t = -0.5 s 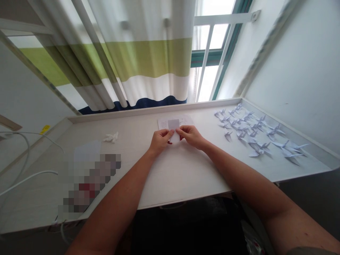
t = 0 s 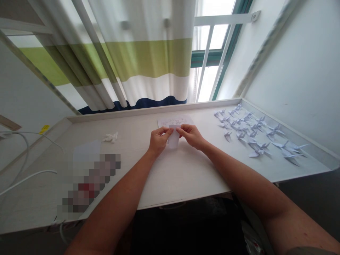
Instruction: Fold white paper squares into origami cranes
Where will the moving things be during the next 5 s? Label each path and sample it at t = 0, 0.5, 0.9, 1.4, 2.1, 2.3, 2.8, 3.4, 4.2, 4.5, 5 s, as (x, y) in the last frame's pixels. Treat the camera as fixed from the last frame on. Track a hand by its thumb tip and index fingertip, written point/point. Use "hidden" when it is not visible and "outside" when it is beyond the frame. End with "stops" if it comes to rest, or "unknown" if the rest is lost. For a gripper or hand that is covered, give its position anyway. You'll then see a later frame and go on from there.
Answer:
white origami paper square: (173, 137) (174, 136) (172, 134) (170, 132) (169, 132) (172, 128) (173, 133) (176, 129) (175, 132) (175, 133) (178, 138)
left hand: (175, 128)/(173, 133) (175, 126)/(174, 130) (171, 124)/(170, 129) (169, 123)/(169, 127) (169, 122)/(169, 128) (172, 124)/(171, 132) (180, 133)/(171, 138) (173, 127)/(169, 132) (172, 132)/(171, 128) (169, 130)/(170, 131) (176, 134)/(168, 123)
right hand: (176, 129)/(178, 135) (178, 126)/(177, 135) (171, 132)/(178, 139) (173, 133)/(173, 141) (170, 136)/(177, 144) (172, 133)/(179, 141) (171, 132)/(176, 132) (179, 130)/(178, 128) (180, 130)/(178, 129) (181, 127)/(184, 133) (176, 133)/(176, 133)

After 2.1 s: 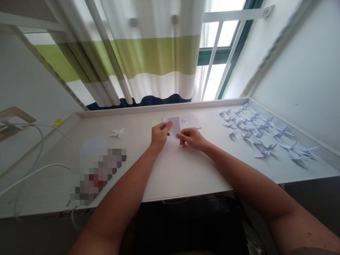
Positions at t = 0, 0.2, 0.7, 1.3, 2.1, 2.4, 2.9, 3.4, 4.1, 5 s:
white origami paper square: (174, 129) (176, 126) (177, 130) (181, 126) (179, 130) (179, 131) (183, 135) stops
left hand: (174, 119)/(174, 126) (177, 122)/(176, 129) (185, 131)/(176, 135) (178, 124)/(173, 130) (177, 129)/(175, 126) (173, 127)/(175, 128) (180, 131)/(173, 120) (185, 133)/(182, 136) stops
right hand: (175, 133)/(182, 141) (177, 131)/(183, 138) (176, 129)/(180, 130) (183, 128)/(183, 126) (184, 128)/(183, 127) (186, 125)/(188, 131) (181, 130)/(181, 131) (183, 126)/(181, 130) (184, 124)/(183, 130) (185, 122)/(184, 129)

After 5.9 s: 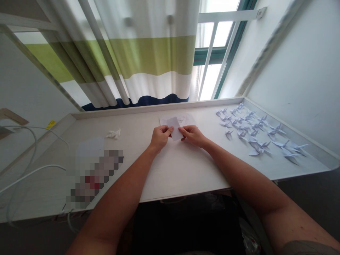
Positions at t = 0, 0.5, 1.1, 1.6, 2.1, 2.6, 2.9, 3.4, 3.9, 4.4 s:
white origami paper square: (175, 129) (174, 127) (173, 128) (176, 126) (178, 129) (175, 125) (176, 127) (177, 131) (179, 138) (184, 138)
left hand: (176, 126)/(172, 134) (174, 125)/(171, 132) (178, 126)/(173, 132) (175, 126)/(171, 124) (172, 126)/(173, 127) (172, 124)/(168, 124) (174, 125)/(170, 127) (169, 125)/(169, 127) (178, 130)/(172, 125) (186, 139)/(181, 142)
right hand: (177, 127)/(181, 138) (176, 130)/(185, 138) (172, 136)/(174, 133) (180, 126)/(182, 126) (182, 126)/(181, 126) (180, 126)/(179, 125) (181, 125)/(182, 126) (184, 125)/(186, 128) (177, 132)/(178, 137) (178, 128)/(178, 130)

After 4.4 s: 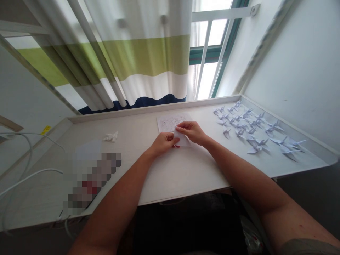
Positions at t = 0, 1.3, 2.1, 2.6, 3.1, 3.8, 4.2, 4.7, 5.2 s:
white origami paper square: (181, 138) (183, 140) (181, 138) (178, 133) (173, 131) (169, 130) (167, 126) (170, 130) (175, 125)
left hand: (183, 139)/(178, 143) (183, 141)/(180, 144) (182, 137)/(181, 141) (180, 133)/(176, 137) (172, 126)/(170, 129) (167, 123)/(166, 127) (167, 123)/(164, 125) (172, 124)/(166, 131) (177, 127)/(172, 127)
right hand: (175, 128)/(175, 130) (177, 124)/(177, 130) (177, 126)/(179, 133) (175, 128)/(180, 136) (172, 129)/(181, 137) (172, 138)/(185, 145) (177, 139)/(180, 136) (173, 143)/(171, 125) (177, 123)/(180, 129)

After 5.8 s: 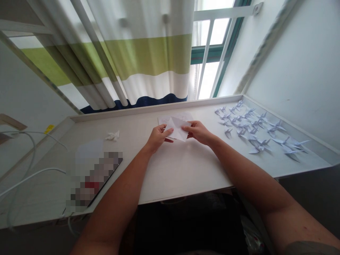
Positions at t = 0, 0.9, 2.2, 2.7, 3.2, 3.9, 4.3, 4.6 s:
white origami paper square: (177, 129) (174, 133) (178, 138) (178, 139) (182, 135) (184, 137) (181, 130) (175, 122)
left hand: (176, 129)/(174, 128) (168, 127)/(166, 133) (177, 136)/(172, 128) (180, 130)/(174, 128) (184, 134)/(180, 137) (186, 136)/(182, 140) (182, 131)/(179, 134) (177, 126)/(175, 128)
right hand: (180, 128)/(179, 128) (183, 131)/(181, 131) (178, 138)/(178, 135) (176, 134)/(183, 139) (180, 126)/(182, 132) (182, 121)/(182, 129) (181, 122)/(182, 133) (178, 126)/(180, 130)

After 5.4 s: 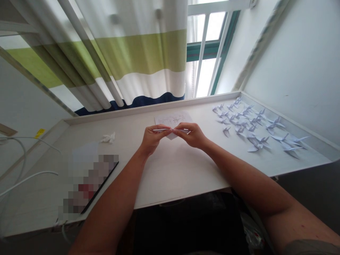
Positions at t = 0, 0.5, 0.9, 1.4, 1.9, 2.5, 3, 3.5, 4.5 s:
white origami paper square: (172, 133) (174, 132) (173, 132) (176, 134) (175, 139) (176, 139) (177, 133) (171, 125) (179, 120)
left hand: (174, 130)/(171, 129) (169, 124)/(168, 132) (168, 125)/(168, 128) (174, 131)/(170, 133) (177, 134)/(174, 138) (175, 135)/(173, 138) (177, 131)/(175, 135) (170, 124)/(169, 132) (175, 131)/(172, 138)
right hand: (172, 131)/(173, 135) (178, 123)/(180, 131) (177, 126)/(178, 130) (178, 125)/(180, 127) (175, 131)/(176, 133) (180, 123)/(179, 129) (176, 127)/(180, 134) (176, 128)/(177, 133) (183, 121)/(185, 126)

